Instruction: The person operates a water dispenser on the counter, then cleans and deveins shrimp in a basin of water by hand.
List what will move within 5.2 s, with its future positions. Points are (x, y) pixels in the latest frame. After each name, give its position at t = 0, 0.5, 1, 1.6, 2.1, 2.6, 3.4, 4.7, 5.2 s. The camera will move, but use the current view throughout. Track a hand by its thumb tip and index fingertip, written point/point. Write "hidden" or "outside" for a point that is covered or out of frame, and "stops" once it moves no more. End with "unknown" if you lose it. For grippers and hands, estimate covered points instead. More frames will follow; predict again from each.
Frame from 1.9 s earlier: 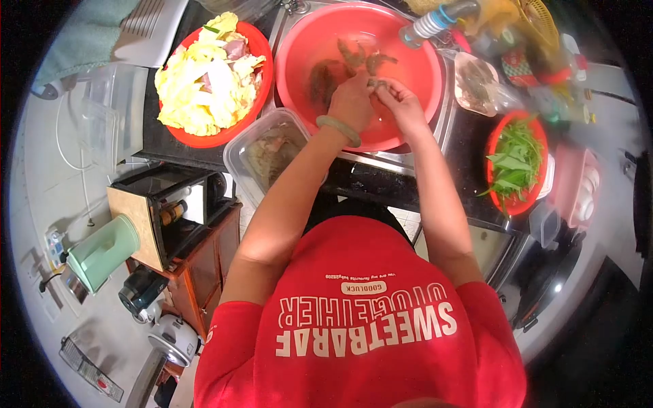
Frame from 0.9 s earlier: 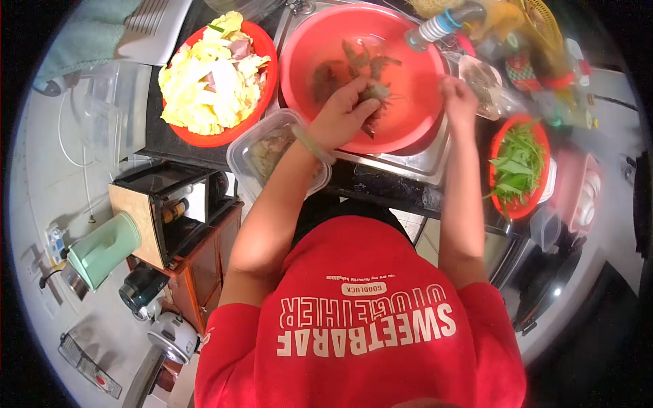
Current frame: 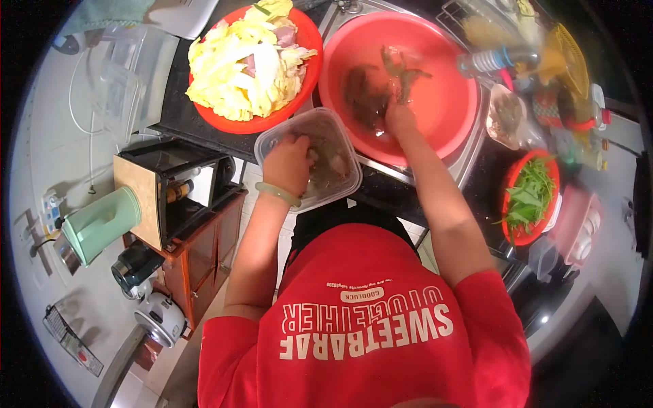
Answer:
raw grey shrimp: hidden (385, 107) (413, 87) (424, 111) stops
left hand: (309, 157)/(308, 143) (335, 147)/(331, 131) (422, 103)/(410, 90) (414, 113)/(419, 94) (414, 117)/(420, 97) (414, 113)/(423, 100) (413, 108)/(427, 91) (415, 116)/(429, 94) (413, 113)/(427, 92)
right hand: (389, 107)/(393, 95) (388, 113)/(392, 115) (405, 119)/(407, 105) (429, 118)/(434, 102) (423, 116)/(424, 104) (424, 108)/(416, 111) (423, 114)/(425, 107) (438, 110)/(441, 108) (429, 117)/(430, 104)

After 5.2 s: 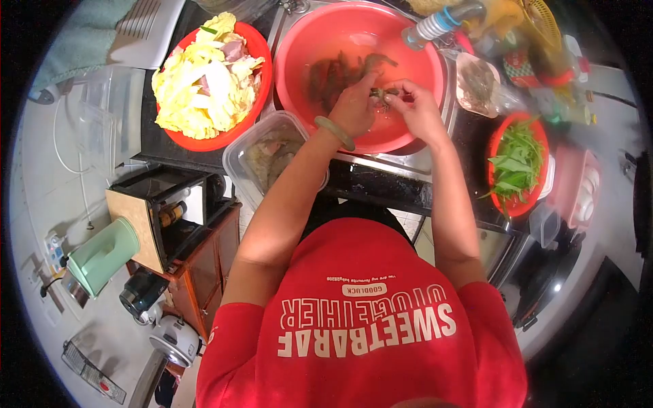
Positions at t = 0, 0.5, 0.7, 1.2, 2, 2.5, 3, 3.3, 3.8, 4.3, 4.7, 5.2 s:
left hand: (371, 98)/(381, 74) (370, 95)/(379, 72) (370, 93)/(377, 65) (372, 94)/(381, 66) (380, 104)/(392, 69) stops
right hand: (387, 98)/(387, 86) (384, 89)/(384, 84) (388, 83)/(386, 79) (402, 76)/(397, 77) (442, 80)/(448, 71) (400, 99)/(402, 92) (399, 98)/(403, 93) (401, 97)/(403, 93) (401, 99)/(400, 92) (394, 97)/(396, 92) (405, 88)/(405, 85) (397, 99)/(396, 92)

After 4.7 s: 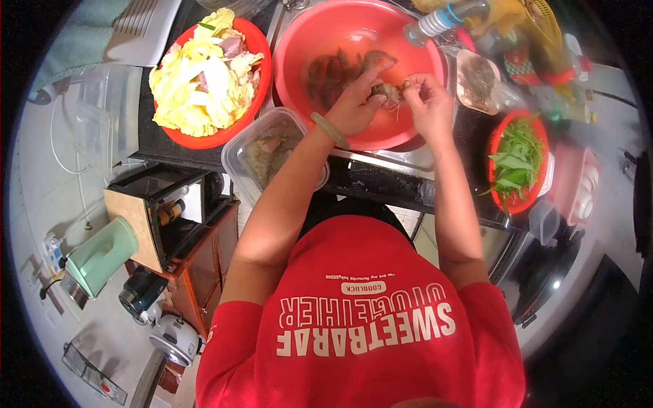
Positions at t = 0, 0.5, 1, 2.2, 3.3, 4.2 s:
raw grey shrimp: (385, 92) (384, 94) (385, 95) (387, 95) (390, 99) (291, 162)
left hand: (384, 100)/(394, 64) (384, 104)/(396, 68) (384, 103)/(396, 68) (383, 104)/(395, 67) (386, 108)/(402, 76) (291, 145)/(290, 122)
right hand: (407, 85)/(406, 82) (398, 96)/(397, 89) (407, 88)/(408, 85) (479, 80)/(479, 75) (462, 88)/(470, 81) (334, 102)/(336, 94)

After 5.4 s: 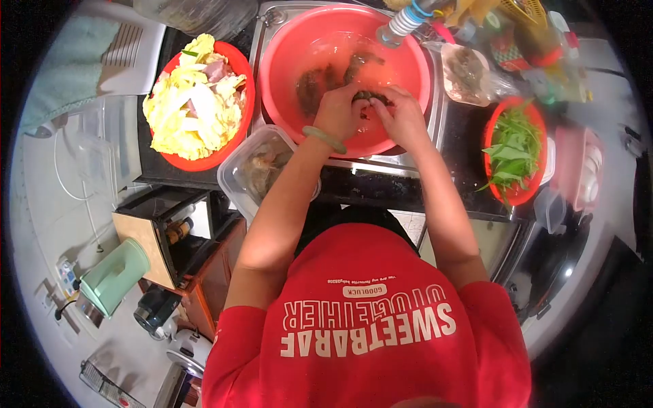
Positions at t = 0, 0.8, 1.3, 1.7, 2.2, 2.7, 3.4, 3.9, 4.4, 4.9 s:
raw grey shrimp: (367, 96) (357, 91) (355, 85) (358, 84) (356, 84) (358, 83) (357, 81) (356, 83) (350, 97) (348, 97)
left hand: (362, 101)/(362, 93) (357, 93)/(359, 87) (359, 90)/(363, 83) (359, 88)/(365, 78) (357, 87)/(361, 82) (360, 87)/(365, 79) (354, 83)/(355, 78) (354, 86)/(354, 79) (343, 72)/(359, 74) (347, 71)/(360, 77)
right hand: (375, 102)/(376, 91) (371, 91)/(364, 93) (373, 87)/(365, 87) (386, 77)/(375, 77) (369, 86)/(363, 83) (378, 75)/(366, 75) (365, 92)/(365, 87) (367, 82)/(369, 80) (417, 74)/(414, 69) (397, 75)/(400, 68)

